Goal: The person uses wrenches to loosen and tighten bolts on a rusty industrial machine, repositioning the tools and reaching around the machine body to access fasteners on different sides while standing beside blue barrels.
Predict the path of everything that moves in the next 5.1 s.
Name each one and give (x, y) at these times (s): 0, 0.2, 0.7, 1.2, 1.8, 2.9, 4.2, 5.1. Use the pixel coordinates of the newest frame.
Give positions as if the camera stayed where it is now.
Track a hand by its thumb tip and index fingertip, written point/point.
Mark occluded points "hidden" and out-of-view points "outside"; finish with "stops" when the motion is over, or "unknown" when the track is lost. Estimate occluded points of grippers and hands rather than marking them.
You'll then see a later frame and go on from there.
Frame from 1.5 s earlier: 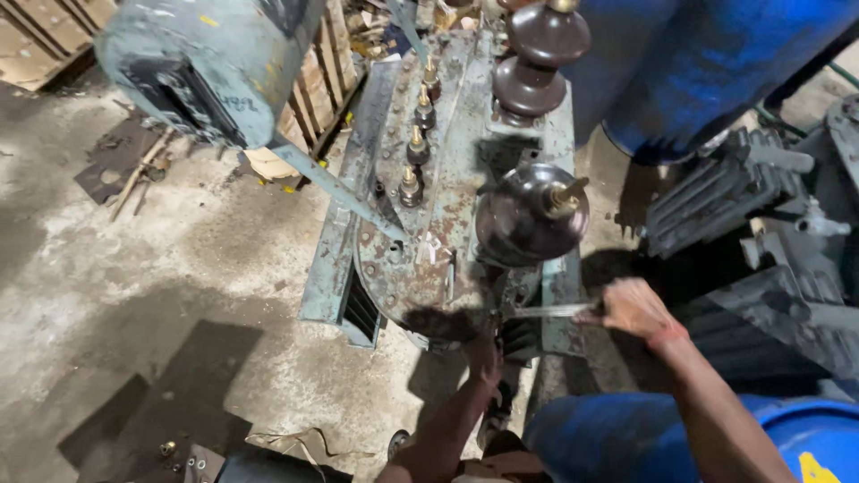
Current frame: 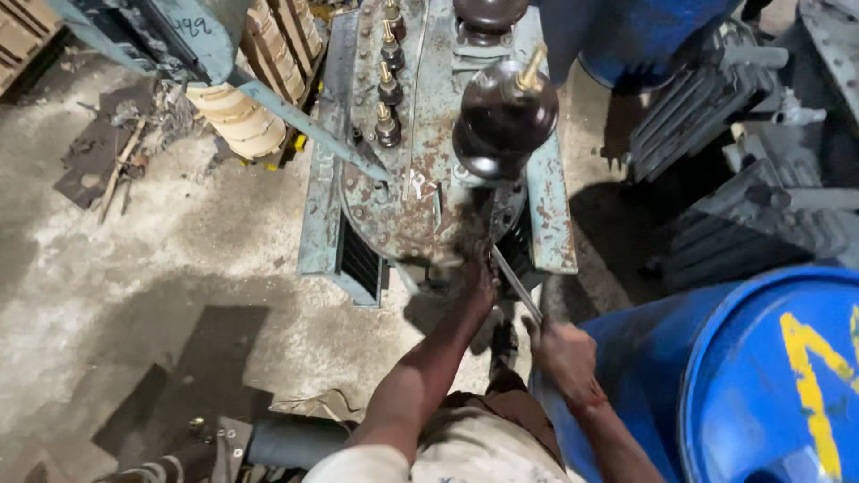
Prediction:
long silver ring wrench: (525, 298) (563, 254) (563, 239) (567, 250) (549, 238) (660, 215) (617, 114) (493, 181)
small silver wrench: (493, 272) (492, 280) (489, 280) (493, 292) (484, 291) hidden hidden (481, 266)
left hand: (487, 231)/(496, 235) (478, 248)/(485, 255) (487, 248)/(491, 259) (480, 261)/(484, 268) (484, 254)/(484, 262) (463, 285)/(469, 296) (440, 292)/(445, 290) (483, 260)/(475, 255)
right hand: (552, 335)/(562, 339) (580, 267)/(619, 265) (568, 257)/(604, 251) (589, 264)/(617, 256) (548, 245)/(590, 239) (624, 215)/(616, 240) (609, 152)/(618, 165) (495, 181)/(491, 180)

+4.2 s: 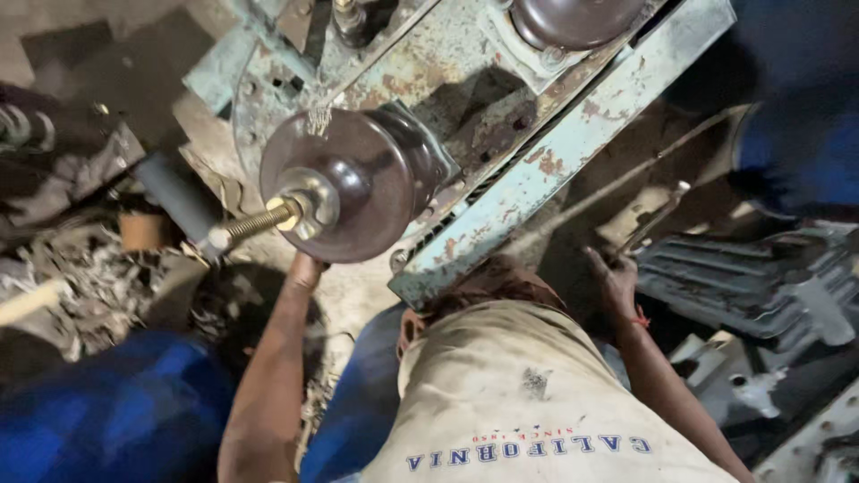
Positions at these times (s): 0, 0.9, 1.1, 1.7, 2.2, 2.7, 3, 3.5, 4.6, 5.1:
long silver ring wrench: (648, 227) (452, 177) (456, 168) (453, 190) (446, 252) (441, 183) (449, 215) (435, 245) (439, 181) (444, 178)
small silver wrench: hidden (375, 234) (385, 228) (399, 235) (410, 233) (420, 231) (426, 229) (440, 240) (436, 218) (436, 220)
left hand: (326, 218)/(340, 217) (379, 233)/(382, 220) (393, 221)/(397, 209) (398, 209)/(399, 197) (408, 208)/(399, 194) (397, 203)/(398, 188) (406, 207)/(401, 191) (406, 203)/(395, 187) (386, 178)/(397, 179) (391, 191)/(406, 194)
right hand: (598, 249)/(594, 265) (448, 182)/(457, 173) (462, 174)/(474, 167) (450, 193)/(450, 185) (443, 236)/(433, 234) (435, 192)/(440, 191) (442, 217)/(436, 220) (435, 227)/(428, 224) (434, 182)/(452, 179) (433, 177)/(451, 172)

